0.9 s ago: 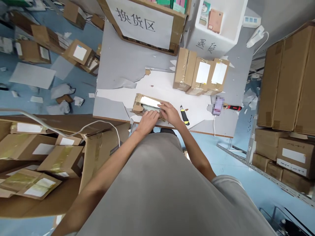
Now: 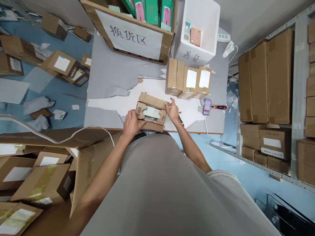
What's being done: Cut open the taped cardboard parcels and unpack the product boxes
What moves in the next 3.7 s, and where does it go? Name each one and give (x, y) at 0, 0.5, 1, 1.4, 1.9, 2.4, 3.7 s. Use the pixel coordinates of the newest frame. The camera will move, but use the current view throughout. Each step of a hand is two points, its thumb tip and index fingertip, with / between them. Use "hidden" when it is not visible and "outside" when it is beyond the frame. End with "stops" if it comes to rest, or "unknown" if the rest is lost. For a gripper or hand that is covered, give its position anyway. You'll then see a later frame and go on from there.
green product box: (152, 113) (146, 112) (146, 112) (152, 114) (153, 116) (151, 115) (132, 87)
left hand: (144, 120)/(139, 114) (135, 115)/(133, 106) (132, 120)/(140, 117) (138, 115)/(143, 110) (141, 116)/(145, 112) (139, 118)/(145, 110) (102, 49)/(111, 55)
right hand: (166, 102)/(169, 98) (157, 111)/(155, 108) (156, 125)/(156, 114) (159, 124)/(164, 112) (159, 125)/(161, 108) (159, 123)/(158, 106) (133, 113)/(145, 92)

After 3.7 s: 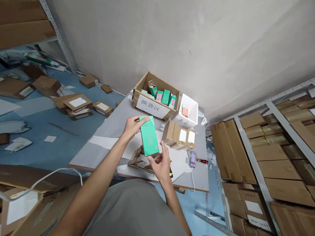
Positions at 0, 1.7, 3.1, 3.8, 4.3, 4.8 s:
taped cardboard parcel with white label: (143, 161) (143, 161) (146, 163) (166, 215) outside hidden
green product box: (149, 136) (144, 143) (155, 95) stops
right hand: (148, 155)/(160, 140) (137, 151)/(146, 145) (160, 164)/(156, 165) outside unknown

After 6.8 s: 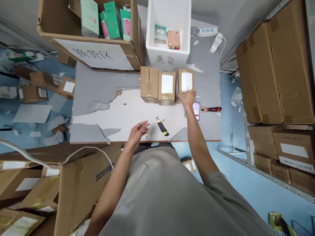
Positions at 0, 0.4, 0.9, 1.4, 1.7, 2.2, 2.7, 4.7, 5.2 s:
taped cardboard parcel with two white labels: (186, 84) (190, 118) (134, 127) (140, 128) (138, 123) (140, 125) (136, 127) stops
left hand: (149, 124)/(147, 122) (139, 124)/(138, 119) (122, 135)/(122, 126) (125, 136)/(127, 129) (121, 128)/(123, 129) (124, 137)/(127, 133) (119, 127)/(121, 127) (118, 122)/(114, 118) (147, 95)/(141, 89)
right hand: (180, 96)/(188, 91) (188, 129)/(202, 118) (147, 137)/(142, 123) (151, 136)/(152, 128) (151, 125)/(153, 125) (153, 129)/(153, 129) (150, 125)/(152, 124) (155, 119)/(159, 116) (164, 96)/(170, 91)

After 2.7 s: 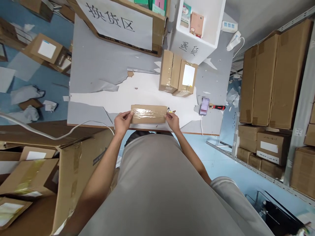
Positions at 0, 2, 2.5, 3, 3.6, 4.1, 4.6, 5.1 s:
black and yellow utility knife: (170, 112) (172, 112) (175, 117) (175, 117) (172, 114) (147, 116) (139, 117) (139, 115)
taped cardboard parcel with white label: (187, 79) (187, 79) (187, 77) (198, 81) (200, 79) stops
plain taped cardboard parcel: (170, 71) (170, 71) (169, 71) (181, 75) stops
left hand: (132, 113)/(132, 112) (132, 107)/(126, 102) (166, 83)/(157, 75) (177, 89)/(170, 82) (137, 113)/(129, 104) (137, 119)/(138, 112) stops
right hand: (164, 114)/(164, 113) (170, 109)/(172, 107) (183, 87)/(186, 83) (190, 92)/(197, 90) (171, 118)/(172, 113) (150, 117)/(149, 112) (145, 119)/(143, 114) (146, 115)/(144, 114)

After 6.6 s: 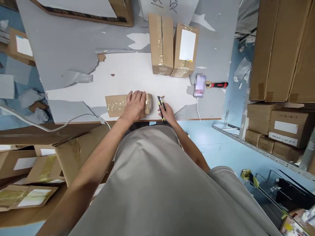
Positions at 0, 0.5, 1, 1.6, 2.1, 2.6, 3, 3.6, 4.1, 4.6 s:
black and yellow utility knife: (161, 108) (165, 97) (138, 105) (121, 107) (123, 114) (121, 113) (120, 113) (119, 109) (119, 107) (135, 106)
taped cardboard parcel with two white labels: (128, 105) (144, 93) (137, 96) stops
left hand: (148, 115)/(147, 90) (148, 111)/(129, 84) (119, 92)/(122, 93) (120, 91)/(124, 94) (120, 89)/(125, 93) (124, 92)/(125, 92) (124, 93)/(124, 90) (121, 93)/(121, 90) (121, 92)/(121, 91) (122, 90)/(120, 92)
right hand: (159, 103)/(159, 105) (163, 97)/(162, 95) (140, 106)/(142, 100) (130, 108)/(128, 102) (132, 117)/(136, 113) unknown

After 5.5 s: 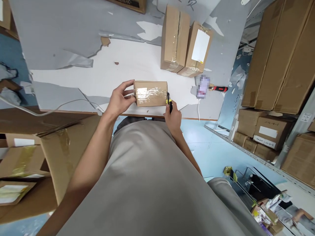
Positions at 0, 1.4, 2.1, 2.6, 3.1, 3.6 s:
black and yellow utility knife: (169, 102) (167, 93) (172, 99) (159, 99) (137, 102) (129, 103)
taped cardboard parcel with two white labels: (151, 93) (148, 91) (139, 94) (131, 98) (139, 100) (137, 102)
left hand: (140, 98)/(136, 81) (162, 99)/(166, 92) (142, 101)/(146, 91) (114, 100)/(110, 93) (125, 104)/(123, 98) (125, 105)/(124, 99)
right hand: (167, 105)/(168, 101) (167, 101)/(169, 94) (170, 98)/(169, 99) (157, 98)/(156, 100) (139, 104)/(136, 97) (135, 105)/(129, 100)

